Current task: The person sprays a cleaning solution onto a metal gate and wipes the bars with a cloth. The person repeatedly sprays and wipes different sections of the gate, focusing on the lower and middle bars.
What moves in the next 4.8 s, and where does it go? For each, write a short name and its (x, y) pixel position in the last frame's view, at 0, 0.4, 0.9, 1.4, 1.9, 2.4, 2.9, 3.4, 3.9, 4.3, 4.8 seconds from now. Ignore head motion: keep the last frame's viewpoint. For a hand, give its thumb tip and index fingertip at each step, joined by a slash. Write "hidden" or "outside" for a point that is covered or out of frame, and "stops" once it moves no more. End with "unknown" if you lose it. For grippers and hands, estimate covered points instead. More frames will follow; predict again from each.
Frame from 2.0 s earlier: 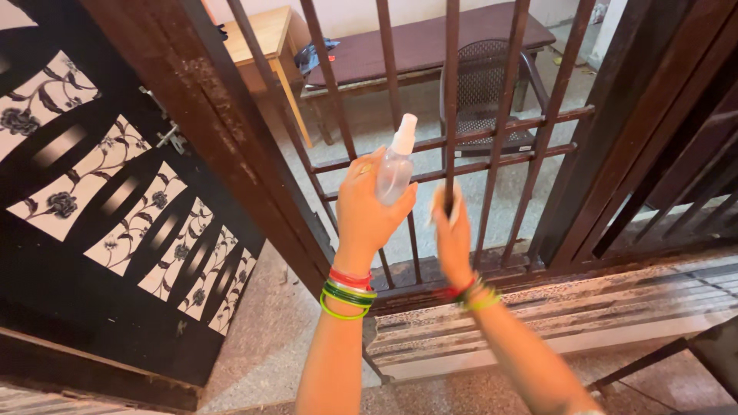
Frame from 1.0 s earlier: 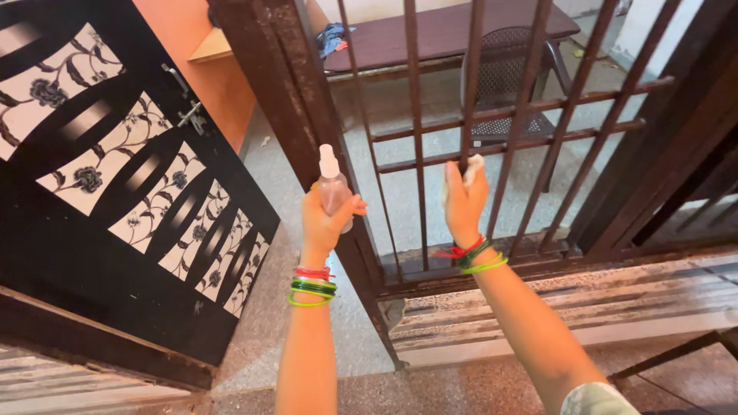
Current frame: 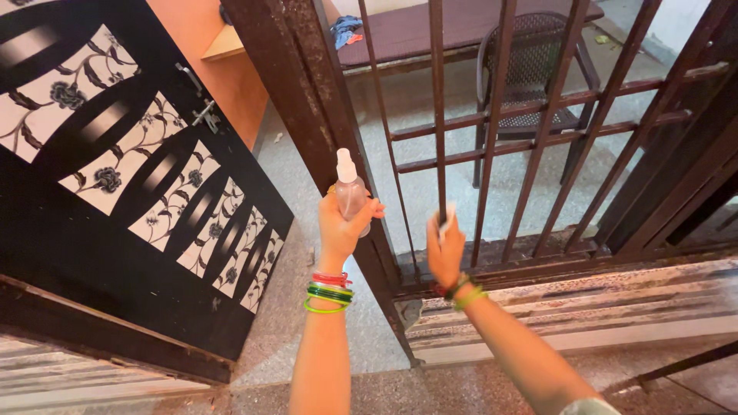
white wiping cloth: (447, 221) (443, 255) (402, 215) (432, 278) (458, 262) (461, 258) (490, 264) (492, 254) (533, 259) (523, 249) (519, 248)
right hand: (433, 218)/(435, 214) (421, 267)/(445, 251) (390, 215)/(392, 212) (443, 277)/(435, 272) (453, 279)/(451, 272) (448, 269)/(449, 255) (485, 284)/(477, 255) (487, 268)/(486, 272) (526, 277)/(526, 249) (513, 262)/(511, 245) (509, 262)/(509, 255)

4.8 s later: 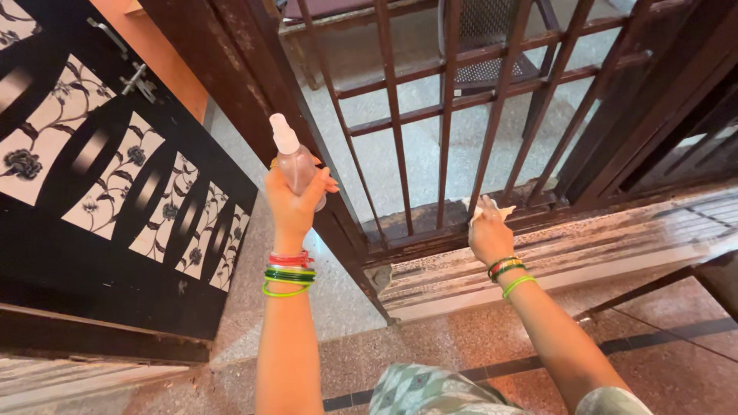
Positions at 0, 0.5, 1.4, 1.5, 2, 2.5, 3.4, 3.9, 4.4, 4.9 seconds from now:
clear spray bottle with white nozzle: (294, 160) (290, 160) (348, 171) (350, 173) (347, 177) (338, 174) (333, 177) (332, 181) (334, 180) (341, 178)
white wiping cloth: (484, 210) (578, 192) (499, 198) (506, 207) (540, 196) (540, 200) (558, 200) (548, 196) (530, 218) (508, 222)
left hand: (322, 169)/(313, 163) (320, 166)/(309, 160) (378, 170)/(368, 162) (381, 167)/(372, 164) (379, 170)/(363, 167) (367, 174)/(349, 172) (361, 179)/(346, 174) (362, 179)/(346, 175) (362, 178)/(348, 176) (370, 176)/(356, 175)
right hand: (474, 224)/(474, 218) (553, 201)/(564, 188) (493, 212)/(488, 197) (504, 225)/(495, 205) (530, 212)/(523, 194) (530, 210)/(524, 196) (548, 217)/(541, 201) (548, 212)/(541, 200) (517, 230)/(523, 215) (508, 233)/(505, 213)

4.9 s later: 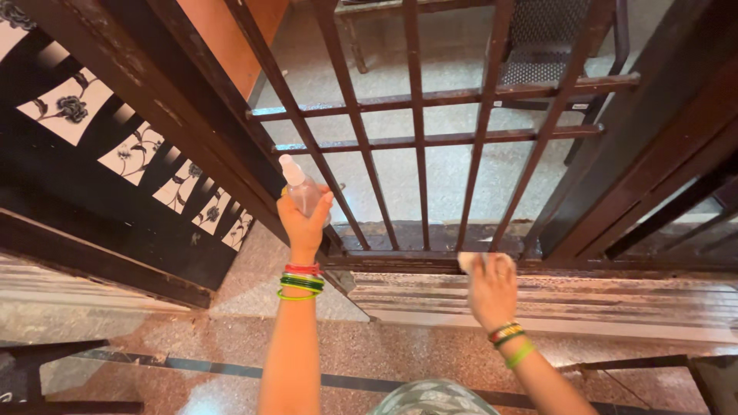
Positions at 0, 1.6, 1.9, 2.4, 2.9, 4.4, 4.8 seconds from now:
clear spray bottle with white nozzle: (302, 189) (327, 202) (325, 199) (315, 191) (304, 191) stops
white wiping cloth: (479, 263) (392, 241) (388, 239) (496, 259) (513, 243) (487, 244) (483, 244)
left hand: (330, 193)/(319, 188) (345, 206)/(332, 201) (345, 203)/(334, 192) (342, 197)/(330, 187) (332, 197)/(321, 188) stops
right hand: (475, 274)/(478, 253) (361, 271)/(380, 243) (367, 274)/(366, 251) (492, 272)/(484, 253) (492, 269)/(502, 242) (470, 254)/(470, 227) (470, 254)/(469, 228)

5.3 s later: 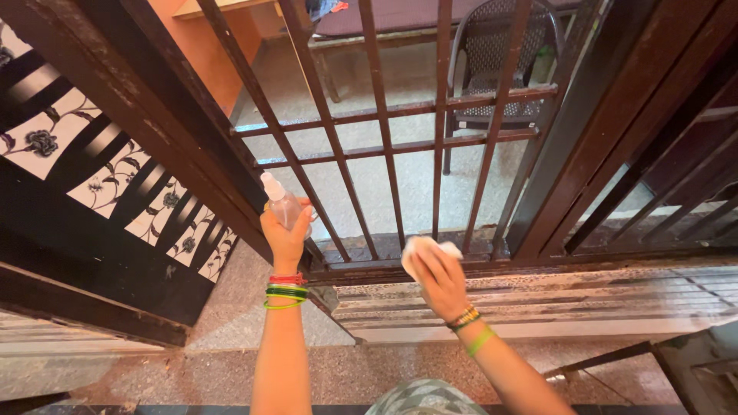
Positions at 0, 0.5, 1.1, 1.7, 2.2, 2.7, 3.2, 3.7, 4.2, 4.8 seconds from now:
clear spray bottle with white nozzle: (284, 204) (280, 206) (287, 206) (300, 211) (233, 209) stops
white wiping cloth: (427, 254) (424, 251) (416, 271) (391, 251) (398, 255) (370, 255) (367, 257) (339, 257) (337, 255) (302, 216)
left hand: (310, 208)/(300, 201) (307, 211)/(298, 205) (312, 210)/(303, 204) (322, 213)/(313, 200) (252, 216)/(245, 212) stops
right hand: (421, 266)/(414, 249) (415, 264)/(415, 239) (414, 280)/(404, 258) (381, 260)/(385, 240) (384, 262)/(391, 240) (358, 263)/(361, 242) (363, 265)/(363, 241) (333, 273)/(332, 249) (331, 263)/(336, 241) (299, 213)/(300, 204)

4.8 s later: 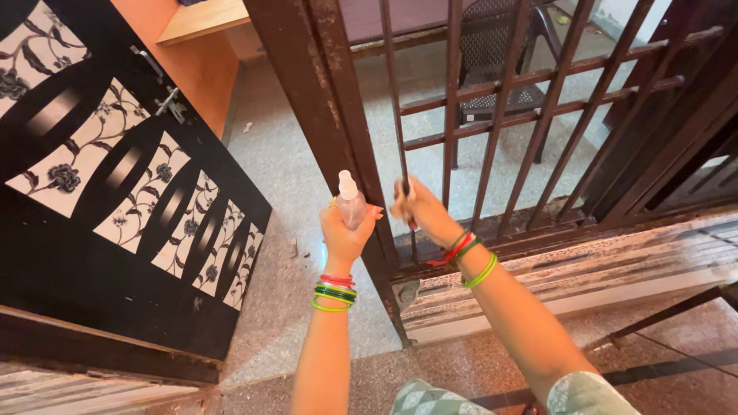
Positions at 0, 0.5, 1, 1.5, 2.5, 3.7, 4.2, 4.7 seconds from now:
clear spray bottle with white nozzle: (352, 203) (351, 204) (353, 201) (354, 202) (358, 201) (351, 203) (429, 154) (423, 149)
white wiping cloth: (402, 205) (460, 242) (449, 154) (443, 237) (480, 228) (519, 214) (557, 147) (555, 211)
left hand: (372, 209)/(366, 207) (372, 210)/(367, 208) (374, 207)/(372, 207) (376, 210)/(370, 207) (379, 209)/(374, 204) (377, 204)/(370, 203) (457, 155)/(430, 132) (449, 147)/(422, 127)
right hand: (400, 202)/(398, 194) (476, 252)/(480, 236) (434, 150)/(434, 144) (437, 237)/(440, 228) (469, 221)/(475, 221) (518, 218)/(520, 211) (545, 137)/(545, 142) (550, 213)/(557, 198)

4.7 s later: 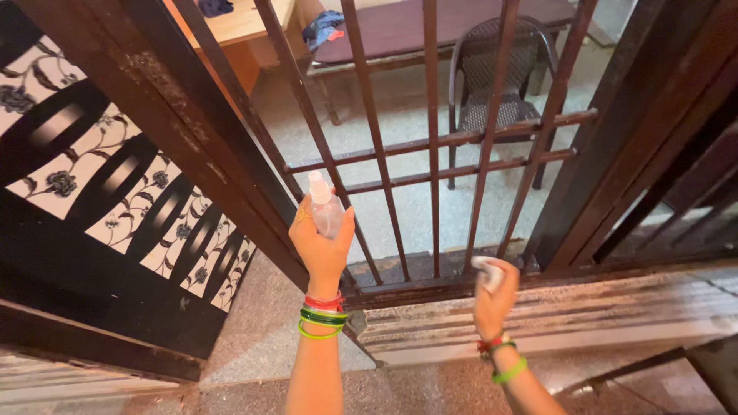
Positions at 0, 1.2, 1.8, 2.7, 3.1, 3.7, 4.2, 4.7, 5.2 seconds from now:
clear spray bottle with white nozzle: (325, 209) (318, 202) (313, 200) (316, 196) (319, 197) (316, 201) stops
white wiping cloth: (488, 272) (568, 220) (517, 253) (636, 186) (663, 157) (568, 224) (667, 65) (559, 227) (582, 179)
right hand: (483, 273)/(491, 260) (575, 229)/(597, 190) (517, 243)/(523, 232) (630, 175)/(685, 186) (632, 176)/(659, 155) (546, 254)/(552, 227) (650, 105)/(661, 61) (556, 252)/(547, 237) (581, 207)/(573, 194)

